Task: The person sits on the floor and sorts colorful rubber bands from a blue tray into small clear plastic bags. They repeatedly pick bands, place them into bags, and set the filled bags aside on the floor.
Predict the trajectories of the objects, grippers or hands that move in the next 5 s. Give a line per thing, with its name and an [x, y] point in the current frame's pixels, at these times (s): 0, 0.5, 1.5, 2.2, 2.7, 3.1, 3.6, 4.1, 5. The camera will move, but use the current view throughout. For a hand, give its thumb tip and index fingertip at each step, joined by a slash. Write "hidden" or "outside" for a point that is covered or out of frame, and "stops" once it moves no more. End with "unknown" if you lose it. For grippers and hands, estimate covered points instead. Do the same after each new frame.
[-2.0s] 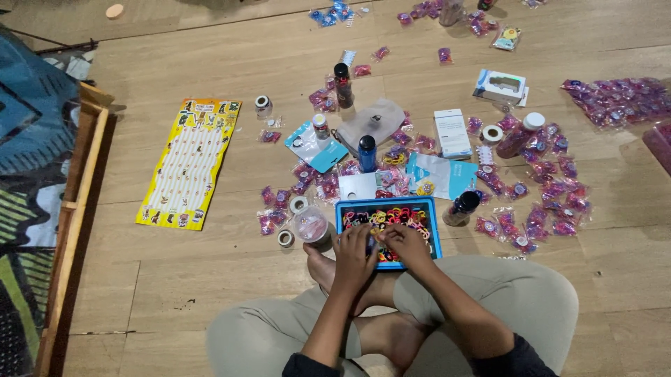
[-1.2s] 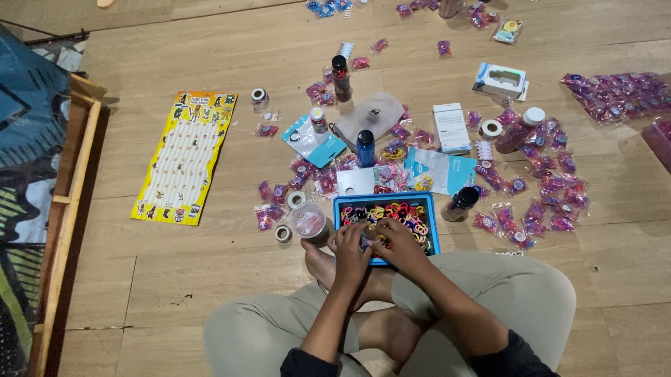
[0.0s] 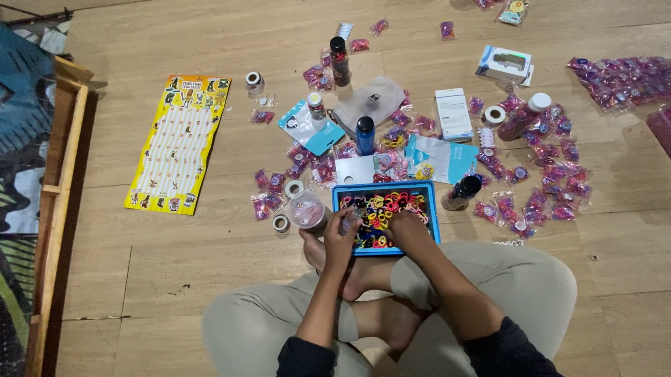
small clear plastic bag: [350, 221] [351, 221] [353, 225] [352, 225] [353, 225] [354, 227] [362, 230] [363, 227] [353, 224]
left hand: [361, 218]/[354, 207] [365, 221]/[355, 207] [370, 226]/[358, 209] [368, 225]/[357, 209] [369, 225]/[357, 209] [372, 227]/[360, 210] [381, 235]/[370, 213] [379, 234]/[366, 214] [367, 223]/[354, 206]
right hand: [387, 231]/[391, 231] [387, 237]/[385, 232] [380, 228]/[372, 223] [381, 224]/[377, 213] [385, 226]/[380, 220] [386, 233]/[382, 231] [384, 220]/[381, 210] [386, 209]/[383, 211] [395, 226]/[396, 228]

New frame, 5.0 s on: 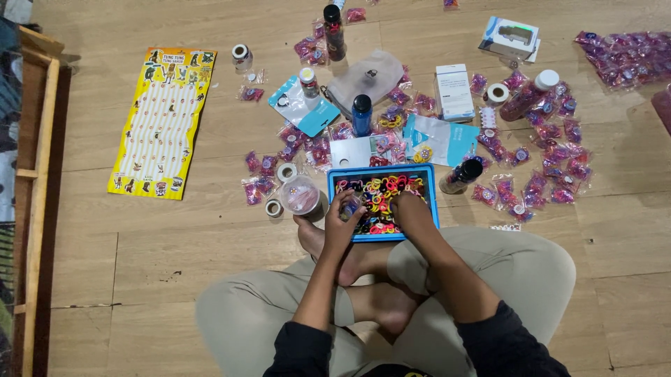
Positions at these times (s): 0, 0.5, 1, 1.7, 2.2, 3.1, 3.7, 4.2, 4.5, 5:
small clear plastic bag: [350, 207] [350, 207] [350, 208] [353, 208] [364, 212] [364, 216] [362, 212] [369, 206] [364, 213] [347, 210]
left hand: [365, 207]/[352, 190] [365, 207]/[353, 190] [363, 206]/[351, 190] [366, 207]/[353, 191] [378, 219]/[365, 198] [374, 218]/[369, 200] [372, 215]/[365, 198] [374, 215]/[366, 203] [375, 221]/[363, 196] [361, 207]/[350, 193]
right hand: [393, 209]/[393, 210] [373, 222]/[364, 220] [376, 214]/[372, 207] [373, 216]/[367, 209] [375, 211]/[373, 199] [372, 209]/[371, 206] [373, 210]/[372, 202] [384, 198]/[381, 198] [369, 212]/[371, 211] [405, 197]/[403, 192]

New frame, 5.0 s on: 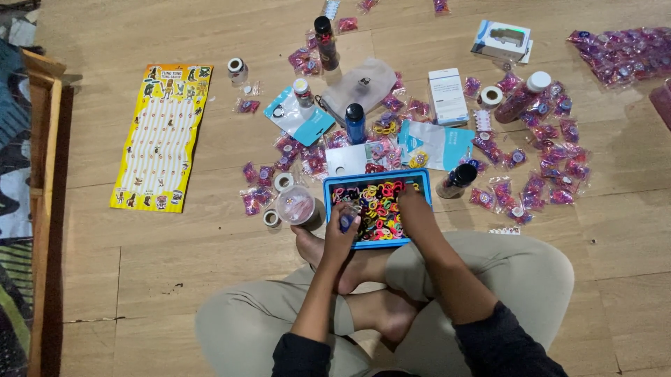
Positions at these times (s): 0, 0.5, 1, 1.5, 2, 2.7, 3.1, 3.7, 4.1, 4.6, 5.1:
small clear plastic bag: [346, 220] [345, 216] [345, 217] [346, 217] [350, 220] [356, 221] [357, 221] [334, 208] [331, 210] [331, 211] [336, 212]
left hand: [360, 217]/[348, 202] [352, 214]/[348, 201] [351, 215]/[349, 204] [357, 216]/[349, 204] [371, 224]/[354, 204] [371, 225]/[359, 206] [371, 225]/[360, 207] [339, 211]/[332, 196] [334, 212]/[327, 198] [336, 213]/[330, 198] [345, 216]/[335, 199]
right hand: [404, 205]/[401, 200] [374, 211]/[369, 205] [384, 203]/[380, 196] [378, 204]/[376, 197] [380, 205]/[381, 198] [371, 213]/[367, 208] [371, 218]/[364, 216] [355, 218]/[348, 213] [347, 219]/[343, 215] [355, 235]/[350, 227] [361, 216]/[361, 207]

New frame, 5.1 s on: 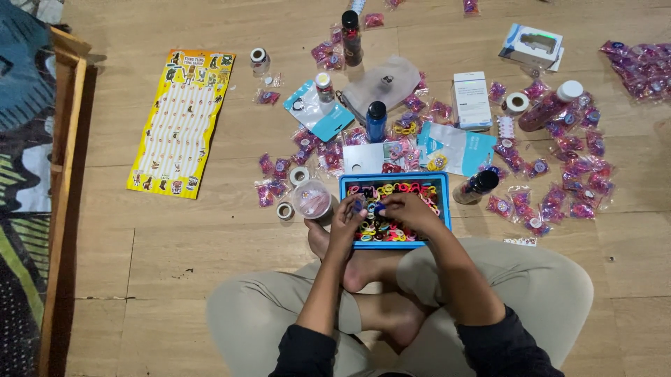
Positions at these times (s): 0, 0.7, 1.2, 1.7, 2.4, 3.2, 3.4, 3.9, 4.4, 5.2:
small clear plastic bag: [356, 207] [372, 217] stops
left hand: [366, 212]/[356, 194] [386, 222]/[377, 202] [388, 223]/[378, 201] [387, 221]/[377, 199] [381, 223]/[377, 203] [377, 215]/[376, 201] [379, 217]/[374, 198] stops

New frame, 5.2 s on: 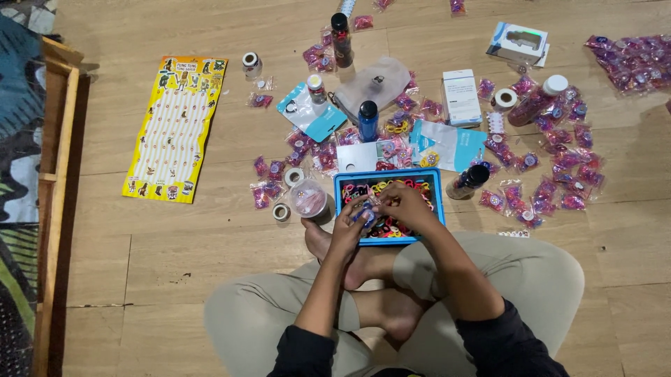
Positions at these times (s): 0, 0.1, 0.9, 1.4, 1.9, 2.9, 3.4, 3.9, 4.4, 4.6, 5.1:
left hand: [368, 212]/[366, 194] [367, 213]/[364, 194] [395, 230]/[375, 198] [360, 212]/[355, 202] [357, 211]/[355, 202] [374, 215]/[361, 197] [367, 211]/[353, 197] [364, 211]/[352, 198] [367, 211]/[355, 198] stops
right hand: [376, 208]/[378, 202] [374, 211]/[376, 206] [391, 209]/[386, 206] [419, 224]/[420, 225] [412, 209]/[413, 199] [382, 194]/[380, 202] [382, 221]/[374, 204] [406, 207]/[404, 198] [404, 202]/[403, 200] [403, 189]/[399, 183] [403, 195]/[402, 192]

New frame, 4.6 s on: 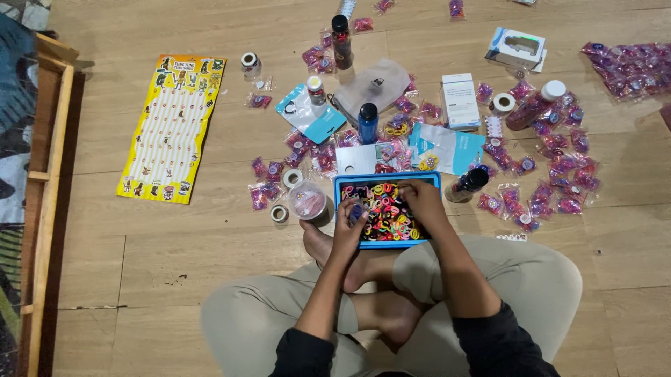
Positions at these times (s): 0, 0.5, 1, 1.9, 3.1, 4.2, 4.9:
small clear plastic bag: [355, 213] [358, 215] [368, 216] [373, 215] [377, 214] [380, 223] [378, 227]
left hand: [366, 214]/[355, 200] [370, 214]/[358, 200] [382, 217]/[369, 201] [385, 223]/[375, 201] [387, 221]/[378, 199] [376, 212]/[375, 200] [373, 212]/[377, 205]
right hand: [403, 192]/[399, 185] [403, 197]/[401, 194] [402, 197]/[402, 188] [384, 213]/[381, 208] [389, 206]/[385, 203] [384, 214]/[378, 207] [380, 220]/[375, 216]

